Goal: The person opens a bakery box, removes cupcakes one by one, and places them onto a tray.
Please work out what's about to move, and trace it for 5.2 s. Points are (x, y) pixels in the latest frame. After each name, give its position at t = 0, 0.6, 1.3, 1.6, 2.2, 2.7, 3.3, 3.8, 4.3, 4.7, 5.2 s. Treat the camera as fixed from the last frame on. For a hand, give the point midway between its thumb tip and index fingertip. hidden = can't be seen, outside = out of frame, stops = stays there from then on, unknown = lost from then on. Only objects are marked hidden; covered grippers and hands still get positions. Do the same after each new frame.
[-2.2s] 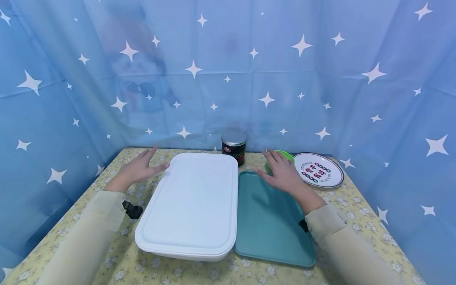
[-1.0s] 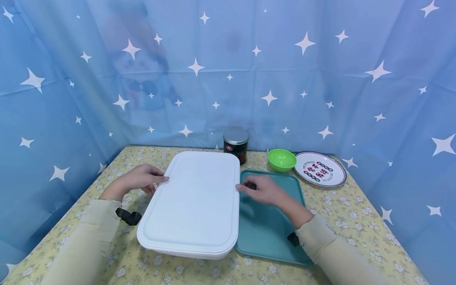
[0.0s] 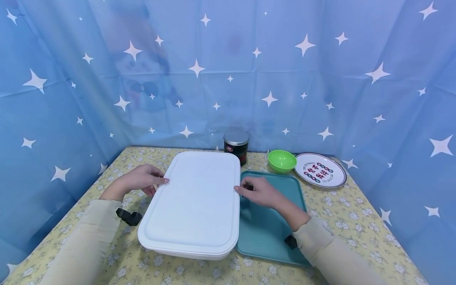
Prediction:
white rectangular box lid: (196, 198) (196, 196) (188, 191) (183, 189) (173, 183) (160, 180) (135, 180) (122, 182) stops
left hand: (174, 181) (171, 180) (163, 175) (159, 172) (148, 167) (135, 164) (109, 163) (97, 162) stops
right hand: (243, 191) (241, 189) (234, 183) (230, 180) (221, 176) (208, 172) (185, 174) (176, 179) (170, 178) (167, 176) (163, 179)

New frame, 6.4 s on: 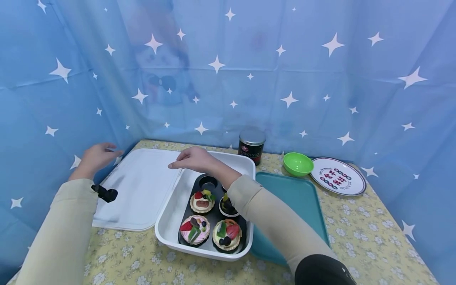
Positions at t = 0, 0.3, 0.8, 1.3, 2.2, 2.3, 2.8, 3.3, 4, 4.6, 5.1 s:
left hand: (123, 149) (132, 147) (147, 148) (170, 162) (187, 176) stops
right hand: (178, 164) (188, 160) (213, 158) (236, 171) (235, 185) (235, 185) (236, 186) (236, 185) (235, 185) (235, 183) (236, 179)

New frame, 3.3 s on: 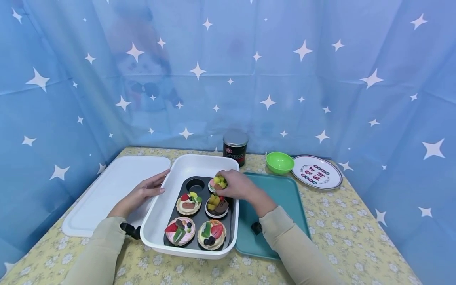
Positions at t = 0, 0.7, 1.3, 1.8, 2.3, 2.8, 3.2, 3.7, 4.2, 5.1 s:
pink cupcake with yellow fruit: (218, 185) (217, 185) (217, 184) (218, 179) (226, 173) (238, 169) (252, 168) (255, 174) stops
right hand: (221, 185) (219, 185) (220, 183) (220, 178) (229, 172) (241, 168) (254, 167) (257, 173) stops

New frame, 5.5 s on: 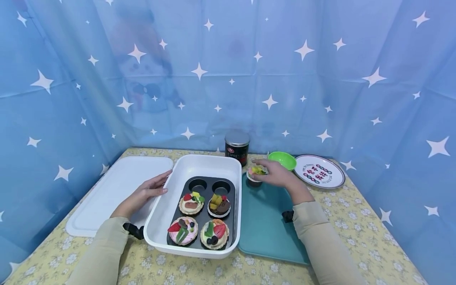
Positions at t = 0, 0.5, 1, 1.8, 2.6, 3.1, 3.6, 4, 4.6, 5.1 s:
cream cupcake with mixed fruit: (191, 203) (191, 203) (191, 203) (191, 204) (191, 204) (191, 204) (189, 204) (190, 203) (189, 201) (195, 191)
right hand: (257, 168) (251, 167) (225, 177) (192, 201) (195, 205) (194, 205) (194, 205) (193, 204) (193, 203) (200, 193)

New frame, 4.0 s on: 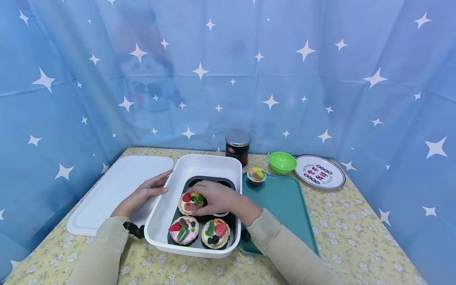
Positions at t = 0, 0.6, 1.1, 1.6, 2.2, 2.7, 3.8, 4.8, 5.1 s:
cream cupcake with mixed fruit: (190, 203) (190, 201) (196, 191) (213, 184) (239, 177) (263, 170) (280, 172) (280, 182) (280, 182)
right hand: (194, 204) (194, 202) (201, 193) (217, 185) (241, 178) (265, 170) (285, 171) (284, 180) (285, 181)

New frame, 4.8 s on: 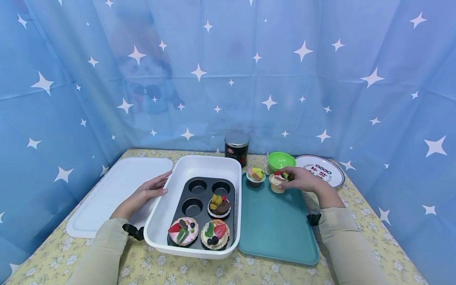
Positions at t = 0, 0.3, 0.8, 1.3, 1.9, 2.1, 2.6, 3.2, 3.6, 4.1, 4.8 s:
right hand: (283, 180) (284, 181) (283, 181) (284, 180) (283, 175) (279, 172) (248, 184) (223, 204) stops

